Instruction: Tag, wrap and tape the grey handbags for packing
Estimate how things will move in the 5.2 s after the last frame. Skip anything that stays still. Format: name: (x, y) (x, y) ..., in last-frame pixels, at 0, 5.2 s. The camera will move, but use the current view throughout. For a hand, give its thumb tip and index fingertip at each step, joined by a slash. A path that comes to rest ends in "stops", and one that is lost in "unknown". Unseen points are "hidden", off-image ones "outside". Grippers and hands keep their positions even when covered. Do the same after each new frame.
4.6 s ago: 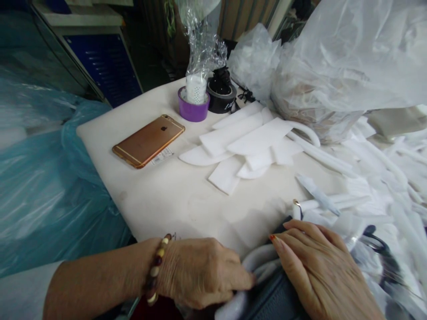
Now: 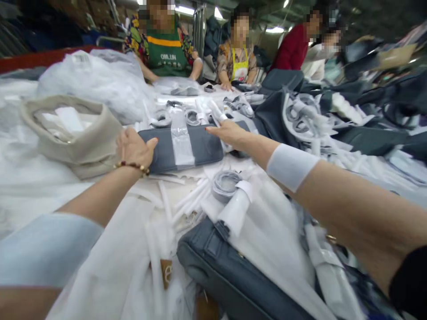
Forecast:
grey handbag with wrapped handles: (183, 145) (173, 162)

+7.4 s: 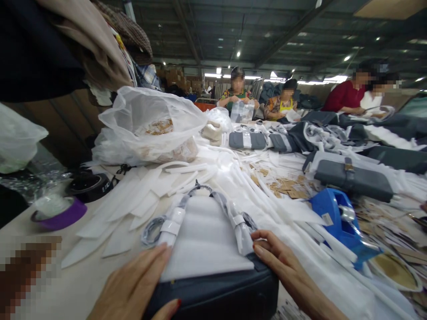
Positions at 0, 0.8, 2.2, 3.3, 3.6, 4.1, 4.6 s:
grey handbag with wrapped handles: (208, 271) (212, 279) (210, 281) (209, 266) (206, 264) (206, 252) (209, 245)
left hand: (179, 295)/(184, 256) (223, 251)/(220, 260) (167, 306)/(165, 284) (180, 248)/(168, 247) (176, 250)/(163, 247) (204, 201)/(207, 202) (204, 202)/(205, 203)
right hand: (256, 244)/(252, 241) (258, 251)/(249, 229) (255, 253)/(255, 257) (236, 245)/(242, 236) (226, 260)/(210, 246) (222, 260)/(212, 247) (222, 255)/(213, 245)

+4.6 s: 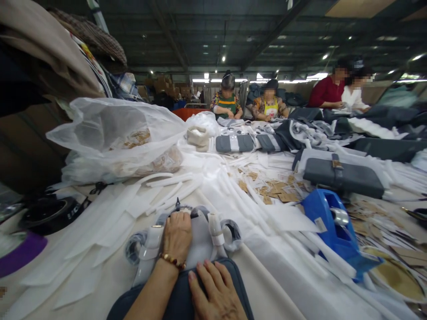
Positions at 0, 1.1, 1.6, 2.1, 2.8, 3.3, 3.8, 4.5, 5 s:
grey handbag with wrapped handles: (187, 276) (182, 279) (188, 268) (193, 260) (184, 264) (188, 260) (192, 257) (191, 249) (186, 250)
right hand: (197, 291)/(190, 276) (187, 299)/(187, 280) unknown

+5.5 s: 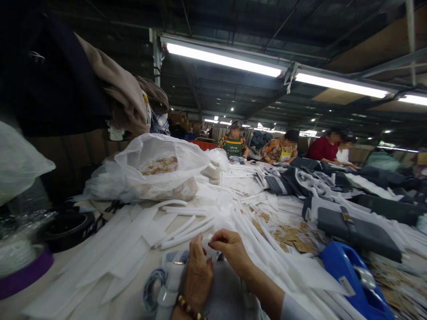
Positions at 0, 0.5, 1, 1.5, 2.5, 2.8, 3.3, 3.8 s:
grey handbag with wrapped handles: (210, 295) (211, 302) (209, 313) outside outside outside outside outside
translucent plastic wrapping strip: (209, 246) (212, 255) (216, 250) (212, 231) outside outside outside outside
left hand: (203, 258)/(202, 237) (210, 256)/(212, 256) (208, 259)/(215, 263) (211, 261)/(214, 257) (197, 253)/(202, 236) (202, 244)/(200, 235) (208, 244)/(206, 240) outside
right hand: (211, 245)/(209, 247) (217, 256)/(219, 235) (216, 253)/(217, 251) (217, 274)/(222, 245) outside/(225, 300) outside outside outside

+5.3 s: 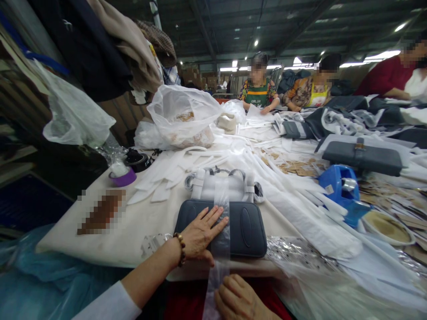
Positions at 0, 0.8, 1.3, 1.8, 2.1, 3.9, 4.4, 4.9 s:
translucent plastic wrapping strip: (221, 240) (220, 241) (219, 245) (221, 215) (221, 212) hidden hidden (220, 211)
left hand: (216, 266)/(228, 219) (220, 252)/(228, 214) (219, 252)/(228, 214) (215, 243)/(226, 218) (209, 237)/(223, 219) unknown
right hand: (220, 299)/(215, 297) (217, 299)/(212, 303) outside (224, 214)/(224, 221) (224, 211)/(227, 220) (373, 199)/(370, 208) (368, 219)/(371, 228) unknown

